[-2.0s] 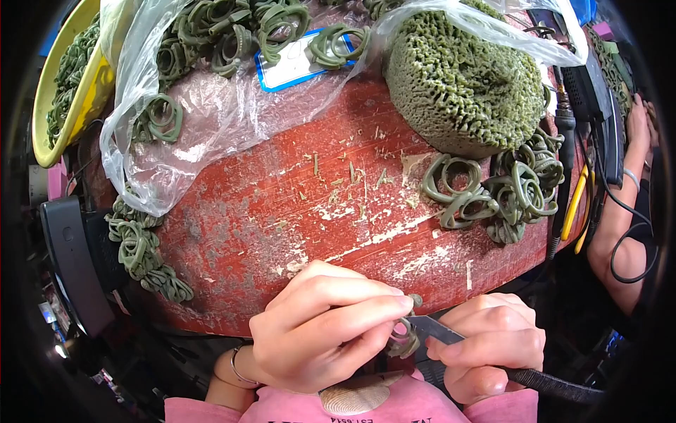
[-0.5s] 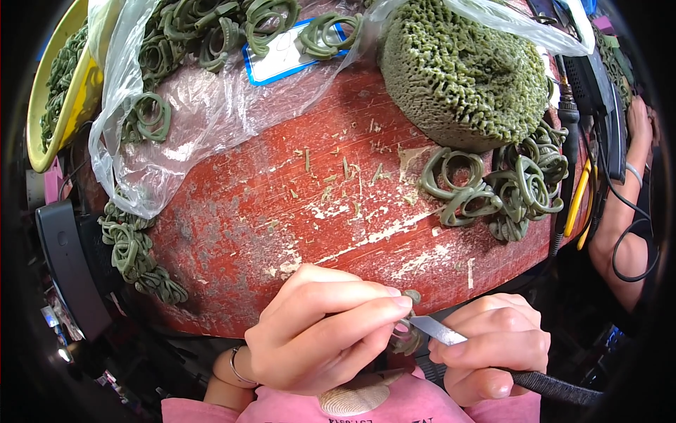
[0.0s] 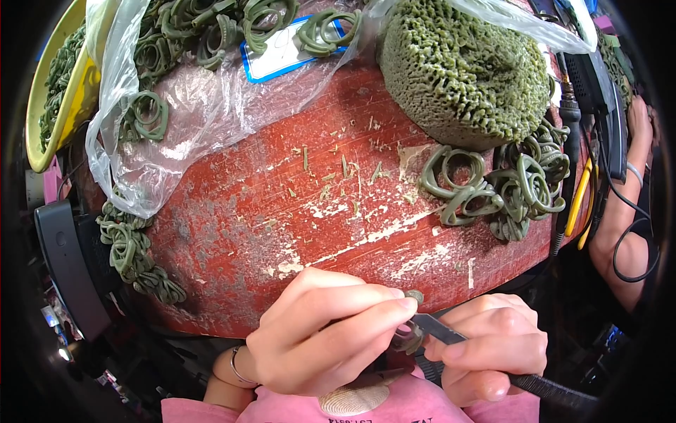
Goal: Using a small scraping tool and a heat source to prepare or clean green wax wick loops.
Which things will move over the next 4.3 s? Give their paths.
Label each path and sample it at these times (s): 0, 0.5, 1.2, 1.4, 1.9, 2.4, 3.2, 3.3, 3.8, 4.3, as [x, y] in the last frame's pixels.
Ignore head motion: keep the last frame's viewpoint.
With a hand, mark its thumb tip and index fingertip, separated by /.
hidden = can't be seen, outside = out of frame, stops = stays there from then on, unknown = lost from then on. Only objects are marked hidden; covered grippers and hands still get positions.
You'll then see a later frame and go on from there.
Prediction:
flat metal scraping knife: [505, 373] [510, 352] [456, 317] [454, 315] [457, 312] [458, 321] [435, 343] [439, 344] [432, 359] [429, 343]
green wax ring cluster: [408, 329] [408, 336] [378, 328] [375, 326] [391, 330] [393, 336] [351, 343] [348, 347] [359, 401] [368, 385]
left hand: [389, 311]/[405, 306] [382, 310]/[406, 300] [338, 307]/[360, 280] [324, 304]/[356, 280] [315, 311]/[297, 307] [317, 290]/[310, 220] [293, 346]/[308, 256] [285, 340]/[280, 256] [299, 356]/[276, 294] [304, 352]/[287, 307]
right hand: [470, 413]/[452, 352] [511, 403]/[482, 340] [383, 293]/[390, 286] [384, 289]/[389, 288] [398, 287]/[394, 296] [396, 289]/[395, 292] [379, 297]/[381, 289] [386, 306]/[384, 291] [381, 344]/[388, 324] [378, 331]/[376, 309]

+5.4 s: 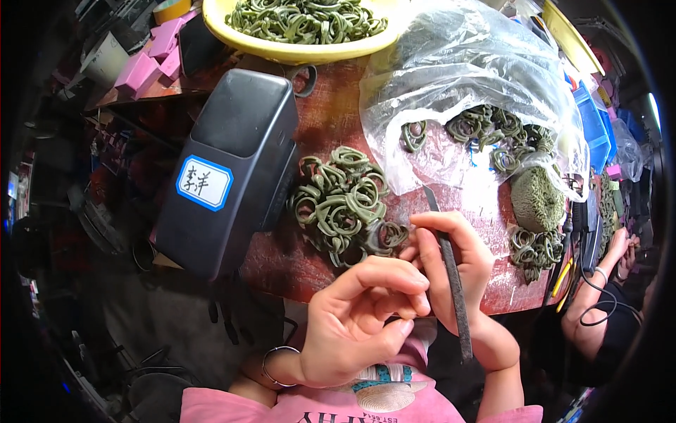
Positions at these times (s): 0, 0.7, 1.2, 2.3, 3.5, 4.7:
flat metal scraping knife: [452, 273] [508, 324] [526, 321] [534, 331] [537, 316] [532, 327]
left hand: [405, 329]/[413, 285] [445, 323]/[443, 248] [481, 319]/[491, 259] [483, 311]/[507, 259] [505, 322]/[501, 261] [481, 300]/[497, 260]
right hand: [422, 233]/[418, 221] [452, 326]/[487, 328] [483, 320]/[511, 327] [493, 329]/[521, 339] [529, 312]/[518, 333] [493, 322]/[517, 338]

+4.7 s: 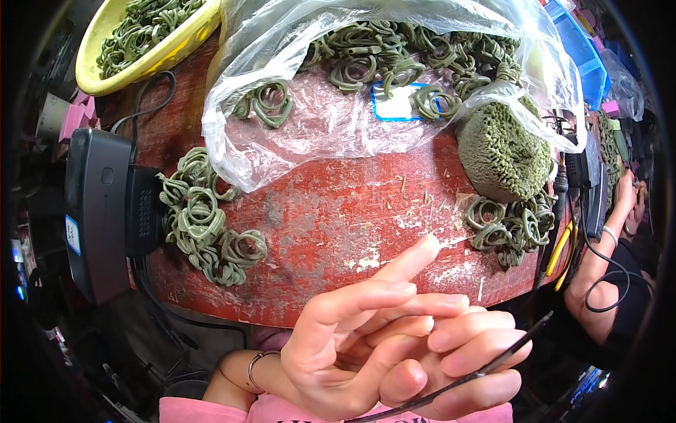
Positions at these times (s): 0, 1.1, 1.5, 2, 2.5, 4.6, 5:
flat metal scraping knife: [467, 378] [477, 343] [446, 341] [406, 293] [407, 273] [458, 328] [464, 325]
left hand: [395, 322]/[392, 280] [405, 332]/[415, 261] [400, 324]/[397, 247] [373, 288]/[380, 218] [391, 271]/[393, 231] [410, 299]/[374, 191] [403, 304]/[390, 205]
right hand: [391, 369]/[445, 386] [423, 333]/[480, 342] [402, 345]/[423, 326] [388, 285]/[402, 282] [389, 267]/[402, 271] [425, 294]/[442, 323] [430, 297]/[451, 321]

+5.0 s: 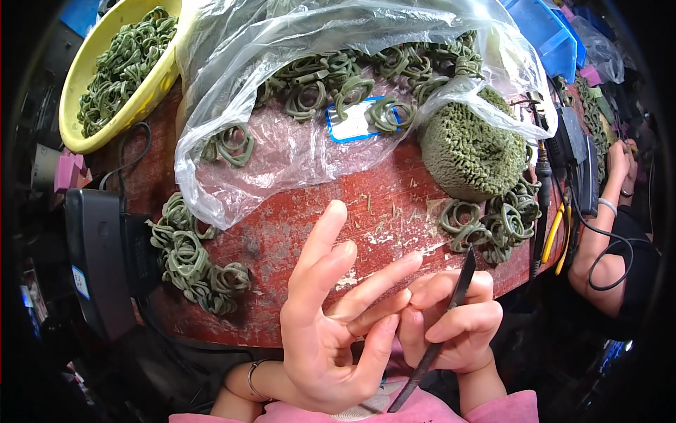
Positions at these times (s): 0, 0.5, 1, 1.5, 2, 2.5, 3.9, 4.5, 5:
flat metal scraping knife: [441, 332] [446, 326] [438, 324] [432, 323] [424, 332] [434, 324] [433, 324] [426, 329] [441, 329]
left hand: [381, 316]/[338, 231] [388, 319]/[338, 233] [378, 310]/[325, 255] [375, 308]/[313, 213] [381, 300]/[324, 212] [377, 309]/[301, 211] [369, 316]/[307, 217] [386, 301]/[323, 204] [390, 301]/[330, 204]
right hand: [402, 309]/[428, 329] [404, 305]/[432, 328] [396, 317]/[419, 323] [380, 306]/[417, 311] [376, 319]/[403, 336] [401, 293]/[419, 321] [395, 299]/[415, 319] [370, 319]/[404, 317] [379, 315]/[427, 324]

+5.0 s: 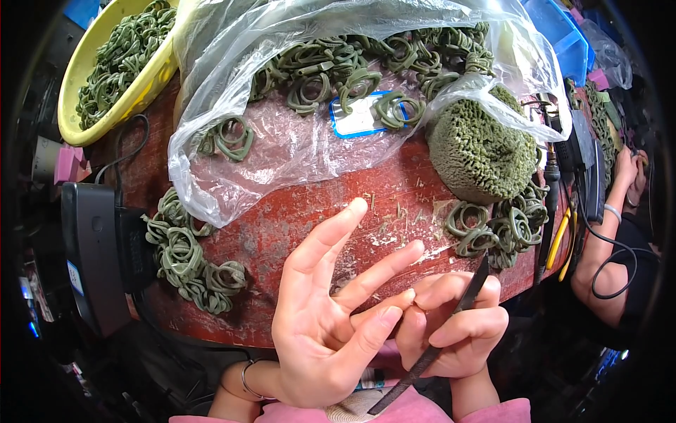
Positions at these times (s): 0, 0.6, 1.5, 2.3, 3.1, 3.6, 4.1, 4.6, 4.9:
flat metal scraping knife: [444, 338] [421, 328] [393, 315] [451, 358] [422, 215] [470, 318] [472, 322] [469, 334] [465, 347]
green wax ring cluster: [398, 111] [398, 111] [398, 111] [398, 111] [374, 122] [400, 295] [416, 314] [367, 318] [366, 319]
left hand: [392, 308]/[331, 203] [375, 298]/[307, 208] [366, 291]/[352, 225] [372, 332]/[385, 297] [328, 321]/[340, 328] [358, 305]/[355, 284] [387, 325]/[387, 275] [379, 301]/[382, 268] [375, 305]/[380, 266]
right hand: [379, 321]/[429, 333] [381, 299]/[407, 308] [378, 295]/[387, 298] [414, 310]/[429, 298] [409, 163]/[409, 146] [424, 297]/[415, 281] [436, 311]/[428, 290] [437, 306]/[434, 282] [440, 332]/[428, 280]

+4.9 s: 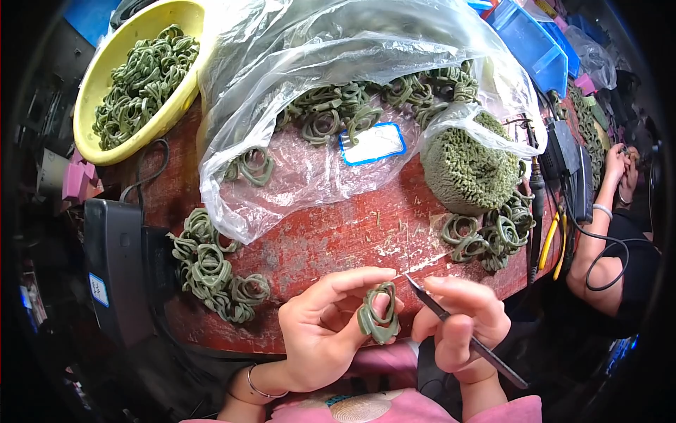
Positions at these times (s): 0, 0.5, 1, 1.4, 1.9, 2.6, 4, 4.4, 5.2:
flat metal scraping knife: [465, 334] [484, 330] [483, 340] [471, 352] [466, 357] [559, 264] [533, 300] [464, 354] [466, 353]
green wax ring cluster: [379, 313] [389, 319] [394, 320] [400, 323] [396, 323] [383, 314] [376, 318] [383, 318] hidden
black soldering iron: [538, 190] [538, 190] [538, 190] [538, 190] [538, 190] [538, 190] [531, 246] [444, 328] [446, 325]
left hand: [384, 305]/[387, 271] [395, 312]/[398, 278] [390, 312]/[397, 277] [388, 315]/[399, 278] [387, 315]/[393, 279] [390, 301]/[384, 279] [388, 303]/[379, 285] [387, 309]/[382, 284] unknown
right hand: [442, 323]/[428, 280] [437, 344]/[433, 308] [412, 358]/[428, 313] [418, 370]/[425, 322] [421, 373]/[428, 320] [574, 195]/[564, 183] [517, 261]/[537, 259] [421, 348]/[459, 320] [420, 346]/[456, 322]

